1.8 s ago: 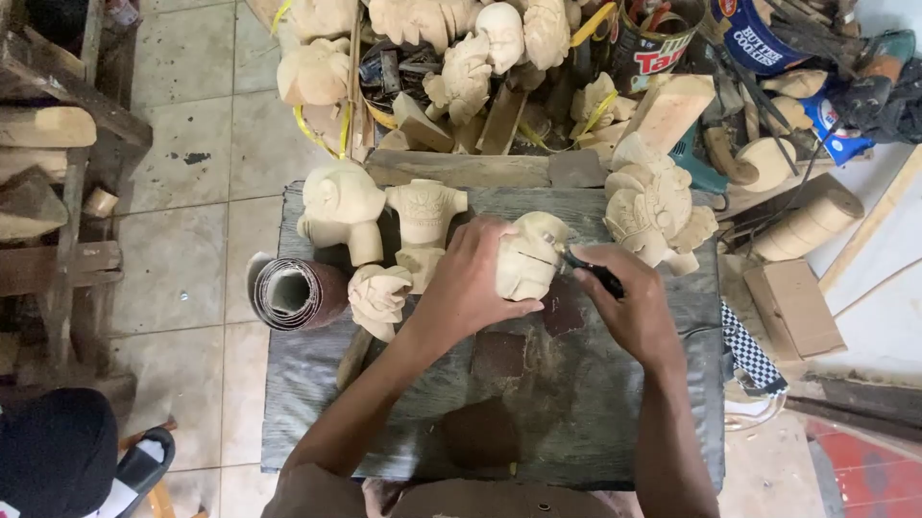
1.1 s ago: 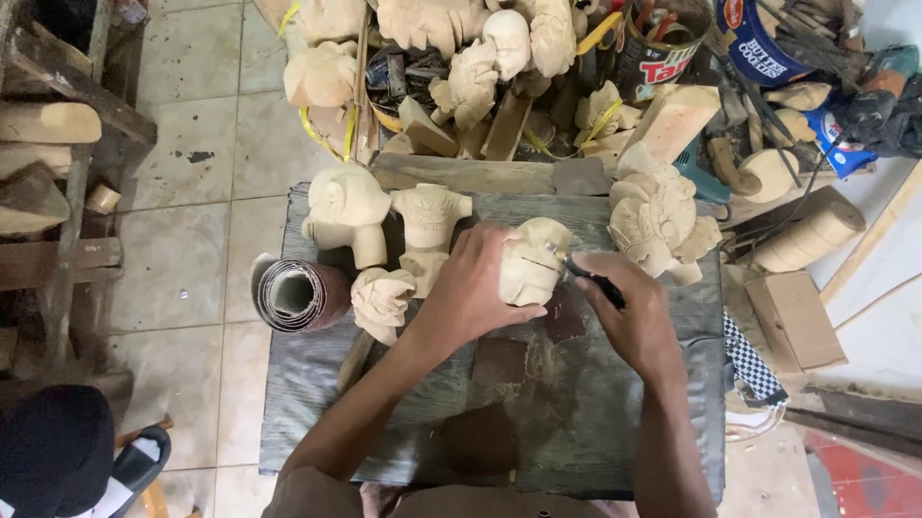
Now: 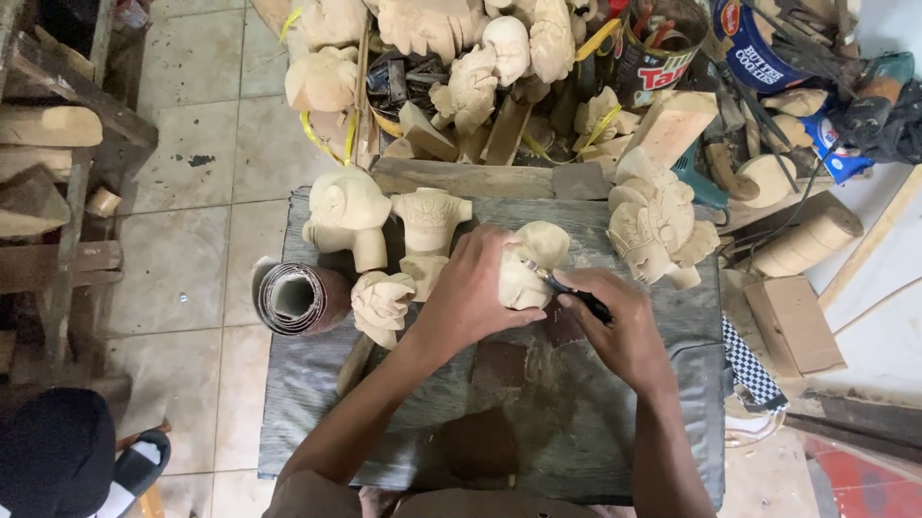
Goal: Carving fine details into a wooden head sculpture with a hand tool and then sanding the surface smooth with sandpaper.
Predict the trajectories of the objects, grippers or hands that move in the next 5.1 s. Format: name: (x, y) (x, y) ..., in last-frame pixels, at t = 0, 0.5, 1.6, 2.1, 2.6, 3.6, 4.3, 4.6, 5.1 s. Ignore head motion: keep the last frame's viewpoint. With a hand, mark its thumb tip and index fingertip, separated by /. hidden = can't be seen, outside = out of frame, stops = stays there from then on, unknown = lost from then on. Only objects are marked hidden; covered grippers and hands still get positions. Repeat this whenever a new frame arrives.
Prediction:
black rotary carving tool: (578, 295) (578, 294) (600, 288) (587, 287) (590, 281) (582, 303) (579, 296) (575, 306) (582, 273)
left hand: (539, 319)/(514, 239) (538, 319)/(515, 242) (539, 311)/(508, 237) (514, 321)/(499, 219) (530, 322)/(515, 227) (528, 324)/(520, 238) (525, 324)/(520, 240) (526, 327)/(520, 238) (526, 323)/(513, 232)
right hand: (561, 292)/(554, 270) (564, 293)/(558, 269) (583, 283)/(576, 266) (569, 283)/(568, 257) (581, 275)/(570, 252) (556, 305)/(548, 286) (560, 292)/(551, 273) (550, 304)/(540, 286) (578, 287)/(555, 271)

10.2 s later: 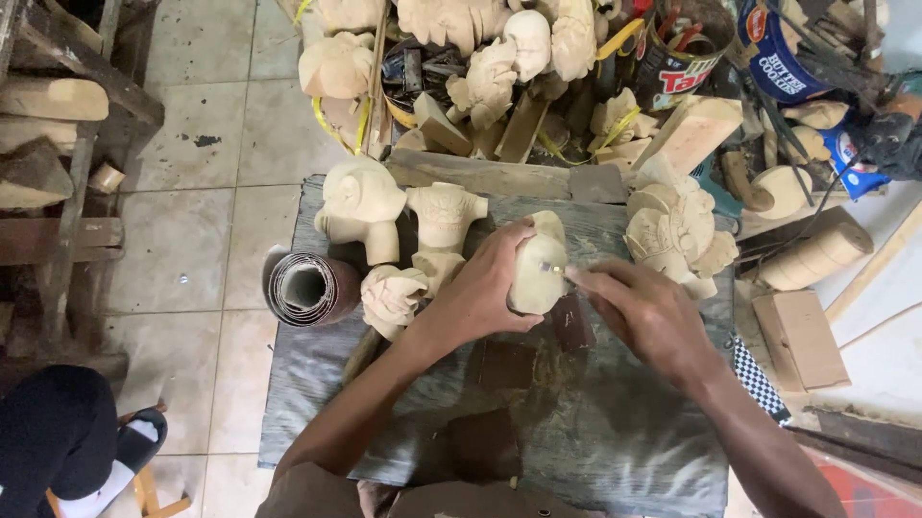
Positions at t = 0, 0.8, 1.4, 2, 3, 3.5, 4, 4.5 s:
right hand: (596, 294)/(571, 280) (584, 293)/(566, 283) (586, 288)/(574, 280) (603, 285)/(585, 272) (593, 311)/(575, 299) (594, 295)/(578, 283) (582, 295)/(569, 279) (586, 301)/(570, 284)

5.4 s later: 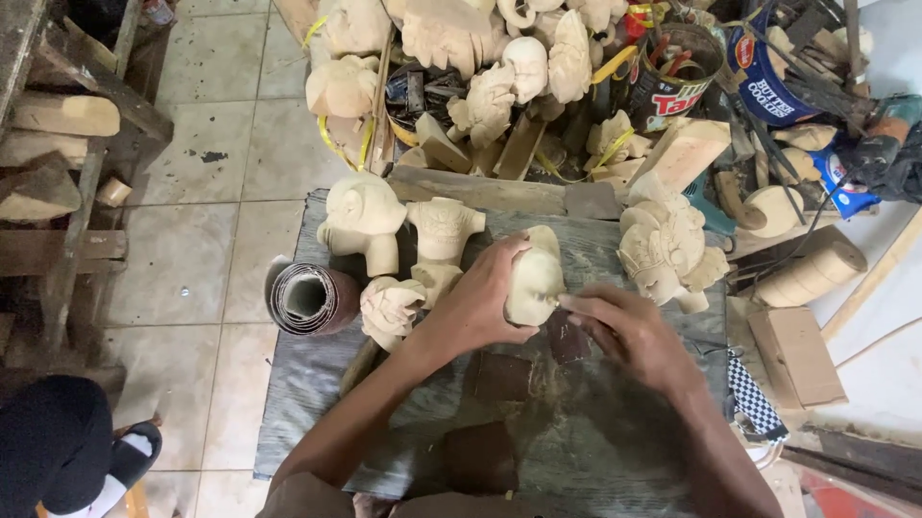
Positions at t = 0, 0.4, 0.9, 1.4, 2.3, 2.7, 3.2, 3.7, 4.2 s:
black rotary carving tool: (591, 314) (596, 307) (600, 309) (603, 321) (594, 293) (605, 276) (595, 260) (592, 271) (604, 257)
left hand: (536, 337)/(528, 248) (538, 336)/(528, 248) (536, 339)/(527, 249) (536, 336)/(527, 248) (537, 335)/(528, 245) (541, 334)/(529, 244) (550, 329)/(534, 234) (560, 309)/(530, 240) (559, 312)/(525, 239)
right hand: (571, 321)/(560, 307) (577, 313)/(569, 298) (583, 315)/(571, 300) (577, 333)/(562, 317) (577, 297)/(568, 273) (590, 284)/(580, 271) (576, 264)/(563, 258) (574, 281)/(563, 274) (586, 267)/(575, 257)

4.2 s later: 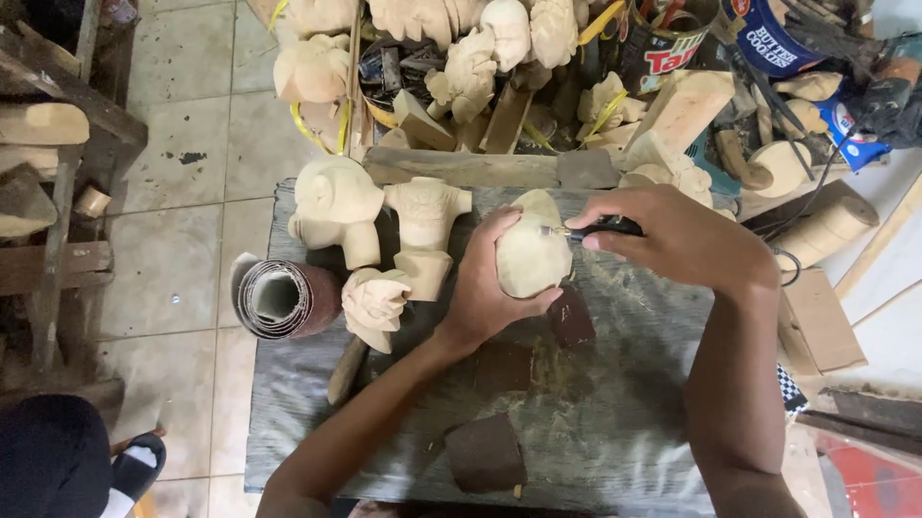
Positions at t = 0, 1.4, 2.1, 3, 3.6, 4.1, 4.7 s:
black rotary carving tool: (605, 227) (591, 241) (592, 232) (599, 224) (607, 225) (598, 239) (601, 223)
right hand: (585, 240)/(572, 230) (570, 253)/(558, 246) (573, 247)/(559, 238) (578, 237)/(565, 228) (589, 238)/(574, 232) (579, 252)/(567, 249) (581, 236)/(570, 228)

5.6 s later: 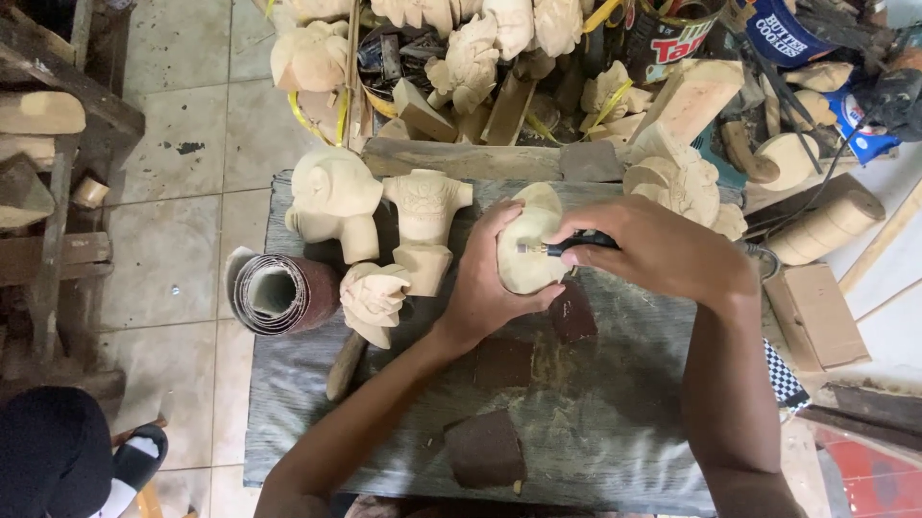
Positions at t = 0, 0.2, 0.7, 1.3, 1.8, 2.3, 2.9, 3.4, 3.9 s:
black rotary carving tool: (585, 242) (582, 248) (591, 242) (598, 224) (593, 228) (586, 244) (586, 236) (601, 208) (601, 235)
right hand: (577, 251)/(552, 250) (573, 256)/(547, 255) (572, 256)/(557, 246) (588, 210)/(619, 243) (577, 211)/(593, 243) (570, 226)/(605, 260) (571, 221)/(585, 254) (592, 236)/(571, 196) (587, 250)/(593, 223)

